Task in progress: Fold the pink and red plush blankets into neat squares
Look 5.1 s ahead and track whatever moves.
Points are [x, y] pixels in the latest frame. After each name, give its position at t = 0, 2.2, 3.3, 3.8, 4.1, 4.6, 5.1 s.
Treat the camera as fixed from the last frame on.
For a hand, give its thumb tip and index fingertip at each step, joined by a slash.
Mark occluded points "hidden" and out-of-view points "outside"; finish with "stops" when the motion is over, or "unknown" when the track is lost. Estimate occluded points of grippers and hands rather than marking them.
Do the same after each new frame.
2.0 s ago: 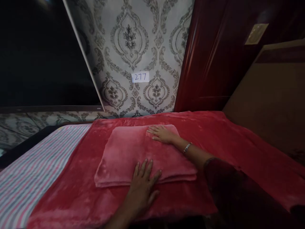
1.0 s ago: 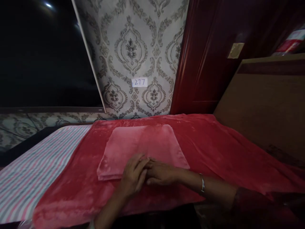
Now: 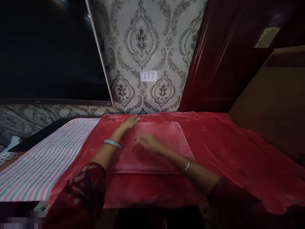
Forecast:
folded pink plush blanket: [149, 147] [147, 148] [148, 153] stops
left hand: [138, 118]/[137, 116] [126, 134]/[121, 128] [147, 130]/[146, 126] [147, 130]/[146, 126] [147, 130]/[146, 127] [148, 131]/[146, 127] [127, 130]/[124, 128]
right hand: [138, 140]/[134, 140] [178, 137]/[177, 133] [174, 126]/[176, 129] [174, 125]/[175, 128] [177, 127]/[178, 129] [154, 131]/[154, 125] [153, 138]/[153, 130]

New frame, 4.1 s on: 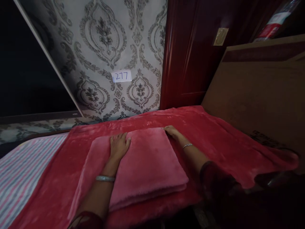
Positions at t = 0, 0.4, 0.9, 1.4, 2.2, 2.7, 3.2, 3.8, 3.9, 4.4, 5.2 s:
left hand: [128, 139]/[127, 134] [129, 140]/[127, 134] [104, 143]/[100, 141] [97, 158]/[97, 159] [86, 166]/[81, 146] [89, 170]/[92, 163] [90, 181]/[82, 165] [134, 180]/[130, 162] [134, 181]/[130, 163] [132, 181]/[129, 163] [138, 184]/[138, 170]
right hand: [160, 128]/[161, 130] [136, 138]/[136, 131] [135, 146]/[135, 137] [142, 142]/[140, 135] [166, 145]/[163, 136] [167, 148]/[165, 146] [168, 158]/[167, 145] [139, 174]/[136, 159] [140, 175]/[137, 160] [140, 172]/[136, 160] [142, 163]/[136, 153]

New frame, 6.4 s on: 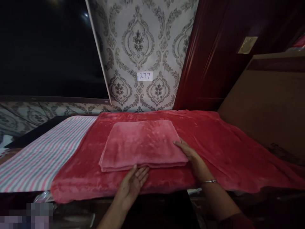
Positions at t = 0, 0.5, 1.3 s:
folded pink plush blanket: [143, 144] [146, 156] hidden
left hand: [136, 166]/[138, 166] [129, 160]/[127, 154] unknown
right hand: [172, 141]/[170, 136] [180, 155]/[182, 141] [184, 224]/[164, 205]

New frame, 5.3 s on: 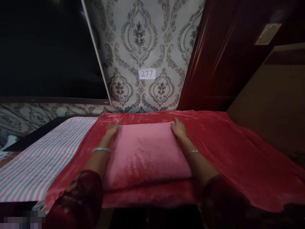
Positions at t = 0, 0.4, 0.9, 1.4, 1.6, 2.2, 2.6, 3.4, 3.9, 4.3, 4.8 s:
folded pink plush blanket: [147, 153] [149, 154] [149, 154] [149, 154] [149, 154] [149, 154] [149, 154] [150, 156] [148, 159] [148, 156] [148, 160]
left hand: [120, 122]/[117, 123] [153, 161]/[150, 146] [153, 160]/[150, 145] [150, 150]/[154, 141] [140, 138]/[142, 130] [141, 132]/[139, 125] [146, 136]/[143, 128] [113, 149]/[111, 146] [115, 150]/[111, 141] [105, 173]/[102, 166] [94, 178]/[93, 176]
right hand: [171, 123]/[172, 120] [158, 142]/[154, 134] [168, 130]/[168, 125] [144, 160]/[139, 150] [145, 159]/[139, 150] [147, 147]/[141, 144] [151, 135]/[151, 128] [181, 143]/[182, 136] [182, 150]/[182, 141] [192, 173]/[190, 165] [195, 176]/[192, 172]

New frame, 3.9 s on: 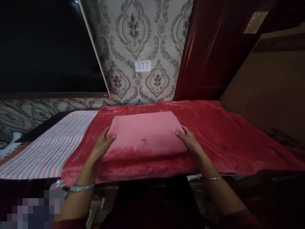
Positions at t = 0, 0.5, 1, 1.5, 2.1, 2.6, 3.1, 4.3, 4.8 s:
left hand: [117, 134]/[113, 127] [109, 152]/[106, 148] [100, 156]/[100, 155] [105, 159]/[108, 157] [103, 151]/[102, 147] [105, 148]/[104, 150] [137, 142]/[134, 132] [156, 157]/[161, 146] [154, 158]/[158, 148]
right hand: [175, 131]/[175, 125] [183, 148]/[182, 143] [186, 152]/[184, 149] [182, 154]/[181, 153] [184, 149]/[180, 149] [186, 147]/[185, 144] [156, 140]/[155, 130] [162, 119]/[162, 115] [154, 124]/[150, 118]

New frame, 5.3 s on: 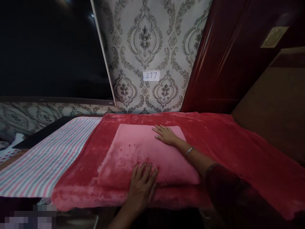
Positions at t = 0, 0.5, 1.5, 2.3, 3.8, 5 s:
left hand: [155, 180]/[158, 170] [150, 181]/[155, 171] [140, 181]/[144, 170] [136, 138]/[138, 130] [147, 157]/[154, 148] [151, 138]/[151, 129]
right hand: [155, 137]/[152, 129] [154, 136]/[152, 128] [143, 134]/[141, 126] [136, 181]/[128, 166] [150, 166]/[145, 165] [158, 146]/[154, 139]

